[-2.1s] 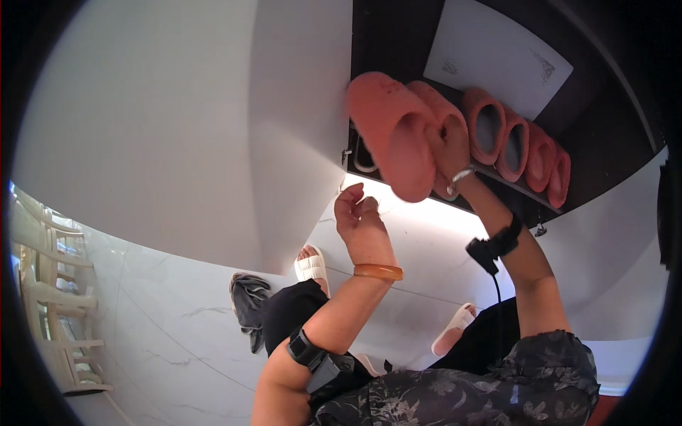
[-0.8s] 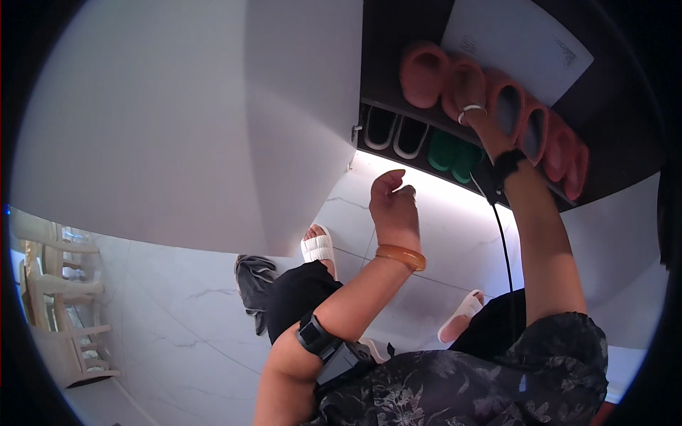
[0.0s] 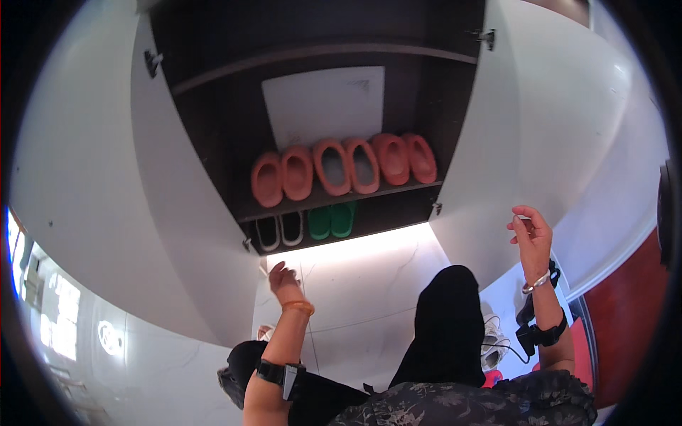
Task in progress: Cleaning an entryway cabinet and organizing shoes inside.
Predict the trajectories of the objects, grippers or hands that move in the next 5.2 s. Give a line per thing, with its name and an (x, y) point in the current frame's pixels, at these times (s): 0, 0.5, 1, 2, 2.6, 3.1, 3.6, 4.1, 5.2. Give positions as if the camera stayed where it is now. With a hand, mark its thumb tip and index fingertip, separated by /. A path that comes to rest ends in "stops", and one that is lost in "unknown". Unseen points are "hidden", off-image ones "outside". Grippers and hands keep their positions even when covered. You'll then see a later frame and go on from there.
white cabinet door with black handle: (527, 138) (527, 138) (523, 133) (418, 110) (413, 106) (414, 96) stops
white cabinet door with black handle: (112, 181) (112, 181) (108, 187) (107, 178) (110, 173) (217, 125) (258, 114) stops
left hand: (291, 272)/(283, 263) (120, 296)/(97, 301) (115, 273)/(113, 263) (140, 271)/(141, 267) (153, 273)/(150, 266) (319, 265)/(284, 228) (305, 266)/(296, 250) (320, 259)/(313, 247) (327, 251)/(328, 245)
right hand: (517, 219)/(515, 211) (584, 197)/(587, 189) (560, 177)/(560, 173) (365, 136)/(390, 103) (345, 130)/(366, 92) (261, 162)/(276, 104) (338, 92)/(335, 42) (342, 78)/(337, 51) outside

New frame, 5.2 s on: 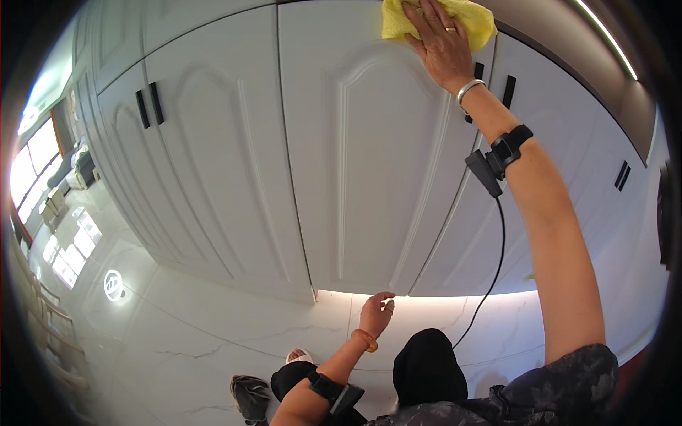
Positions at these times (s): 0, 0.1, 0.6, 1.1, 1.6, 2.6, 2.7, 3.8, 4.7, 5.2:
yellow cleaning cloth: (437, 21) (433, 36) (388, 66) (327, 202) (348, 81) (482, 131) (482, 131) (542, 125) (463, 268) (431, 298)
left hand: (391, 302)/(392, 296) (388, 301)/(389, 296) (388, 296)/(390, 292) (375, 294)/(377, 290) (385, 290)/(388, 286) (394, 293)/(397, 290) (395, 293)/(398, 290) (389, 301)/(392, 299) (377, 307)/(380, 305) (383, 308)/(387, 305)
right hand: (407, 40)/(411, 7) (404, 73)/(402, 41) (376, 91)/(371, 63) (331, 227)/(313, 212) (347, 107)/(356, 104) (458, 138)/(481, 115) (460, 140)/(483, 117) (527, 110)/(538, 96) (464, 258)/(459, 257) (436, 286)/(428, 284)

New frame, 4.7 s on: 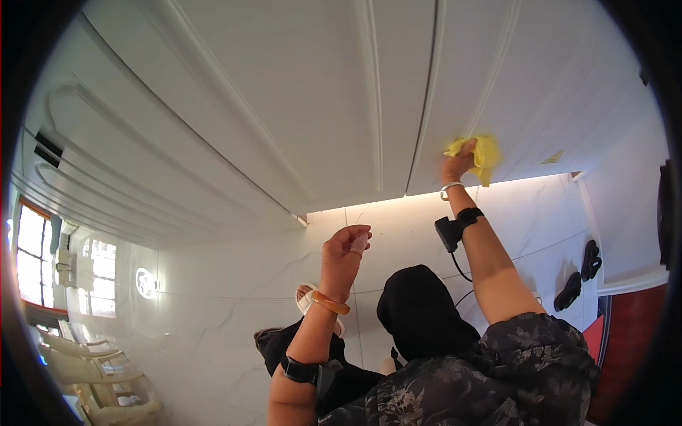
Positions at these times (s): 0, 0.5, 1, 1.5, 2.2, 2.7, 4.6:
yellow cleaning cloth: (476, 155) (444, 191) (330, 202) (345, 135) (155, 64) (304, 191) (467, 70)
left hand: (364, 235)/(369, 229) (371, 237)/(377, 229) (339, 226)/(342, 217) (330, 217)/(331, 208) (292, 229)/(290, 222) (283, 242)/(279, 235) (331, 212)/(328, 202)
right hand: (475, 141)/(469, 140) (447, 176)/(438, 173) (345, 188)/(335, 186) (373, 105)/(356, 104) (153, 36)/(139, 18) (301, 200)/(300, 189) (431, 77)/(439, 46)

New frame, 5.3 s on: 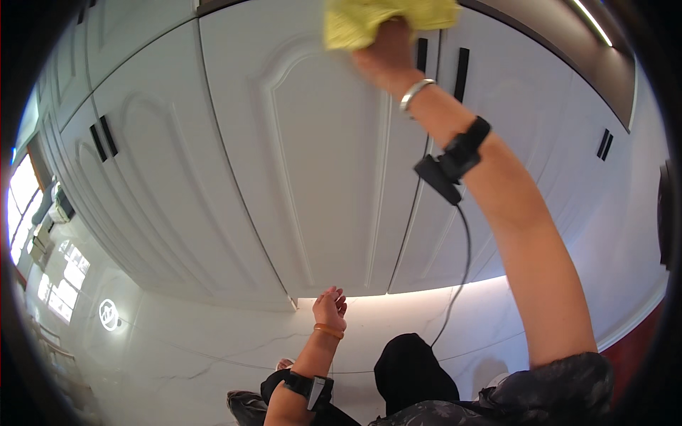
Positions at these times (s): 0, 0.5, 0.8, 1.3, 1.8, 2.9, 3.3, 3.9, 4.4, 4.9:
yellow cleaning cloth: (384, 18) (313, 185) (415, 238) (448, 271) (424, 328) (431, 326) (434, 340) (409, 335) (410, 341) (390, 349)
dark gray cloth: (246, 407) (246, 407) (246, 407) (246, 407) (251, 410) (164, 411) (271, 378) (285, 386) (276, 380) (276, 383)
left hand: (337, 293)/(335, 286) (325, 293)/(324, 286) (301, 290)/(303, 287) (192, 396)/(190, 392) (250, 412)/(231, 420) (157, 413)/(163, 398) (249, 371)/(260, 359) (278, 374)/(288, 370) (262, 385)/(269, 383) (273, 384)/(278, 382)
right hand: (348, 30)/(349, 15) (345, 188)/(325, 175) (429, 237)/(430, 220) (473, 258)/(451, 256) (432, 306)/(415, 312) (448, 304)/(423, 308) (439, 317)/(426, 322) (405, 322)/(398, 328) (411, 329)/(406, 331) (399, 338)/(398, 338)

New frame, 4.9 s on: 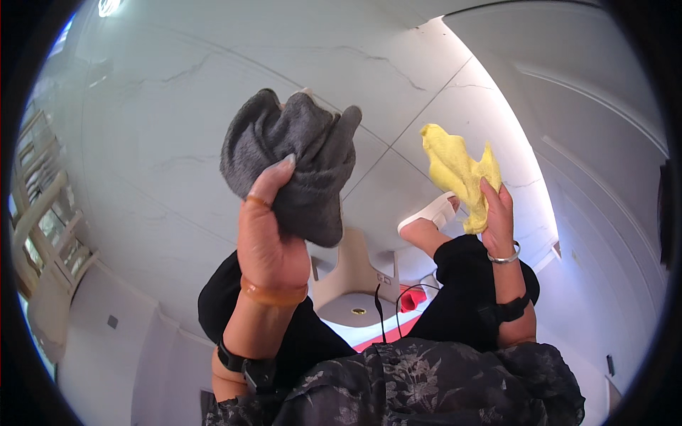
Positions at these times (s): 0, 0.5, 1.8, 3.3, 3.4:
yellow cleaning cloth: (460, 174) (446, 183) hidden hidden hidden
dark gray cloth: (293, 160) (286, 177) (62, 134) hidden hidden
left hand: (287, 166)/(296, 149) (301, 186)/(288, 172) (63, 187)/(66, 130) unknown
right hand: (484, 180)/(478, 171) (464, 188)/(459, 176) unknown

